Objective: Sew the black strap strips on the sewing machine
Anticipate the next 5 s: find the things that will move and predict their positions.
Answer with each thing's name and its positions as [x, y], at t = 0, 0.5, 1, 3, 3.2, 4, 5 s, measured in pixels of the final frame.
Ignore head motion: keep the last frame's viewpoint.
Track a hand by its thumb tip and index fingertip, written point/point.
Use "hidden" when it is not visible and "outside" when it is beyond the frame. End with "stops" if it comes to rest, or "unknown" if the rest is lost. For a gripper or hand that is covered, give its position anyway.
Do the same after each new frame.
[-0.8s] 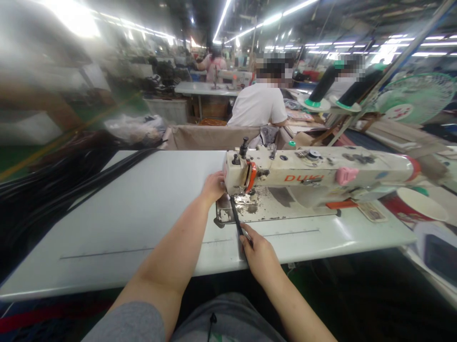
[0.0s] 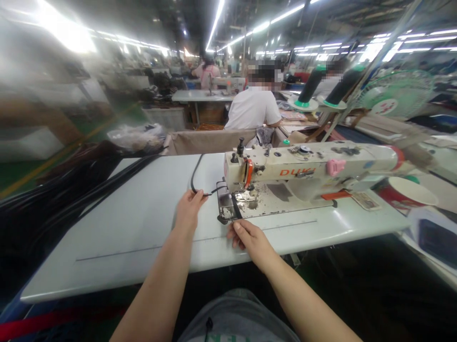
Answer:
black strap strip: [193, 180] [174, 197] [162, 203] hidden [56, 230] hidden hidden
black strap strip: [236, 209] [235, 208] [232, 206] [231, 190] [232, 192] [236, 210] [235, 206]
small metal thread snips: [232, 224] [207, 225] [197, 230] hidden hidden hidden hidden
left hand: [203, 189]/[201, 192] [188, 225]/[185, 222] [178, 235]/[176, 231] unknown
right hand: [233, 222]/[228, 231] [205, 218]/[204, 232] [197, 224]/[197, 239] [240, 227]/[239, 214] [240, 228]/[238, 214] [242, 234]/[239, 216] [256, 227]/[251, 219]

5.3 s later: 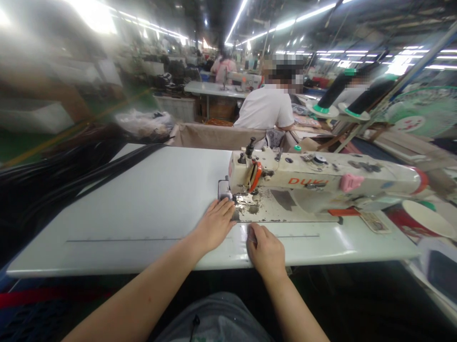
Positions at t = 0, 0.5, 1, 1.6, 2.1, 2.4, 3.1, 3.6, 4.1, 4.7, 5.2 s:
black strap strip: [233, 198] [233, 197] [228, 188] [219, 169] [211, 172] [214, 177] [200, 204] [202, 211] [231, 251] [228, 242] [226, 247]
small metal thread snips: hidden hidden hidden [254, 236] [253, 236] [252, 236] [260, 240] [337, 287] outside outside outside
left hand: [235, 221]/[236, 207] [232, 213]/[236, 204] [232, 190]/[238, 189] [227, 197]/[230, 197] [227, 203]/[229, 201] [231, 208]/[232, 205] [238, 238]/[235, 219] [241, 229]/[238, 219] [242, 238]/[237, 220] [237, 227]/[236, 220] [236, 230]/[235, 220]
right hand: [255, 234]/[250, 225] [255, 234]/[250, 227] [255, 235]/[251, 228] [256, 236]/[251, 230] [255, 237]/[250, 230] [255, 237]/[250, 230] [257, 239]/[252, 230] [343, 277]/[323, 280] outside [371, 322]/[375, 336] [427, 340]/[402, 334]

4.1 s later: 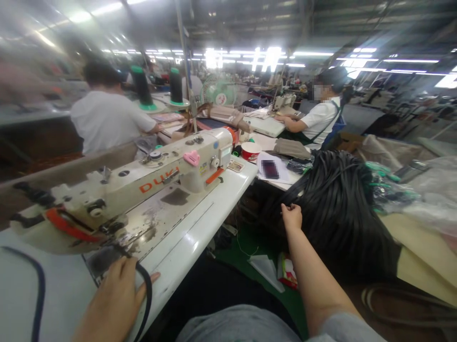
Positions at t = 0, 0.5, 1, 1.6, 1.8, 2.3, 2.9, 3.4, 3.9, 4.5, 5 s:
black strap strip: [148, 294] [141, 290] [143, 296] [149, 295] [152, 294] [149, 285] [163, 277] [147, 265] [117, 248] [112, 245] [67, 217]
black strap strip: hidden [287, 205] [290, 200] [284, 201] [267, 209] [231, 229] [185, 237] [175, 245] [168, 248] [164, 252] [161, 257]
small metal thread snips: [291, 207] [272, 221] [283, 211] [276, 212] [253, 220] hidden hidden hidden hidden hidden hidden
left hand: [150, 270]/[138, 258] [142, 265]/[139, 258] [143, 269]/[139, 259] [143, 269]/[140, 259] [143, 269]/[141, 259] [131, 271]/[138, 257] [131, 269]/[137, 256] [130, 268]/[137, 258] [132, 268]/[138, 257] [124, 269]/[135, 253] [119, 262]/[125, 249]
right hand: [283, 201]/[286, 202] [262, 218]/[266, 223] [274, 204]/[270, 210] [265, 205]/[261, 210] [247, 214]/[247, 218] [225, 218]/[226, 222] [193, 256]/[194, 254] [186, 256]/[185, 245] [179, 259]/[180, 249] [176, 263]/[175, 252] [173, 265]/[171, 257]

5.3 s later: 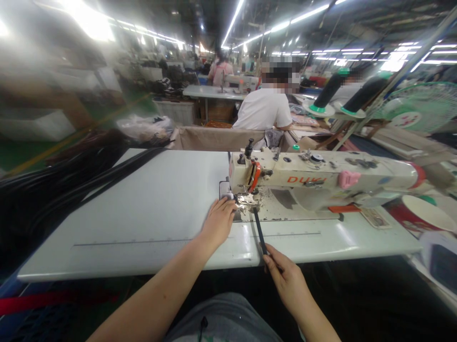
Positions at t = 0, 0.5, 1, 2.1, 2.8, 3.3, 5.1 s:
black strap strip: [229, 166] [228, 177] [228, 186] hidden [184, 181] [171, 192] [73, 199]
black strap strip: [261, 238] [244, 233] [241, 227] [241, 223] [236, 211] [236, 211] [235, 204]
small metal thread snips: hidden [253, 247] [248, 240] [251, 227] [215, 220] [203, 220] hidden
right hand: [266, 255]/[260, 244] [250, 248]/[244, 231] [245, 238]/[242, 225] [249, 231]/[246, 221] [214, 214]/[210, 225] [202, 217]/[204, 229] [241, 230]/[241, 216]

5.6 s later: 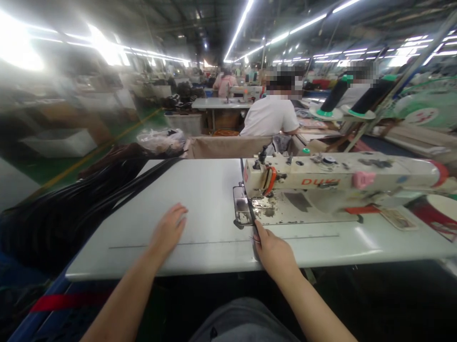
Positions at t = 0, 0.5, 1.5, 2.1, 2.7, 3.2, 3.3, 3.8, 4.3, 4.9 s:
black strap strip: [253, 217] [260, 240] [254, 219] [250, 203] [249, 202] [237, 189] [235, 187] [225, 176] [222, 181] [230, 188]
left hand: [183, 218]/[186, 211] [248, 227]/[254, 218] [255, 232]/[254, 215] [249, 222]/[251, 211] [245, 216]/[250, 209] [247, 195]/[252, 192] [248, 194]/[252, 191] [241, 202]/[244, 202] [242, 208]/[244, 207] [255, 219]/[251, 217]
right hand: [259, 237]/[257, 221] [265, 232]/[262, 223] [277, 235]/[270, 226] [277, 237]/[270, 227] [277, 237]/[270, 227] stops

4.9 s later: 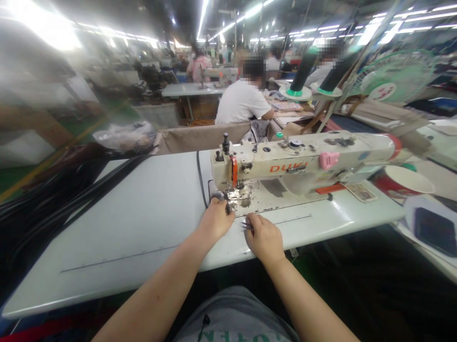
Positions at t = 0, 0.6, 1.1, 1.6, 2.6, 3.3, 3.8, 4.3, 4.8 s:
black strap strip: [201, 182] [187, 212] [228, 243] [227, 241] [229, 239] [232, 244] [236, 241] [243, 249] [239, 226]
black strap strip: hidden hidden hidden hidden outside [450, 296] [332, 247] [300, 239] [286, 229]
small metal thread snips: [247, 224] [272, 234] [412, 298] outside [449, 323] [411, 293] [342, 259] hidden hidden
left hand: [231, 210]/[229, 208] [234, 231]/[231, 217] [233, 231]/[232, 223] [232, 230]/[236, 221] [230, 229]/[233, 223] [231, 230]/[233, 222] [222, 222]/[233, 216] [225, 221]/[235, 213] [228, 219]/[235, 213]
right hand: [252, 226]/[247, 220] [273, 233]/[264, 234] [400, 286]/[394, 284] [448, 308]/[448, 317] [430, 299]/[406, 296] [399, 274]/[377, 273] [328, 247]/[319, 241] [296, 251]/[294, 253] [281, 246]/[283, 246]

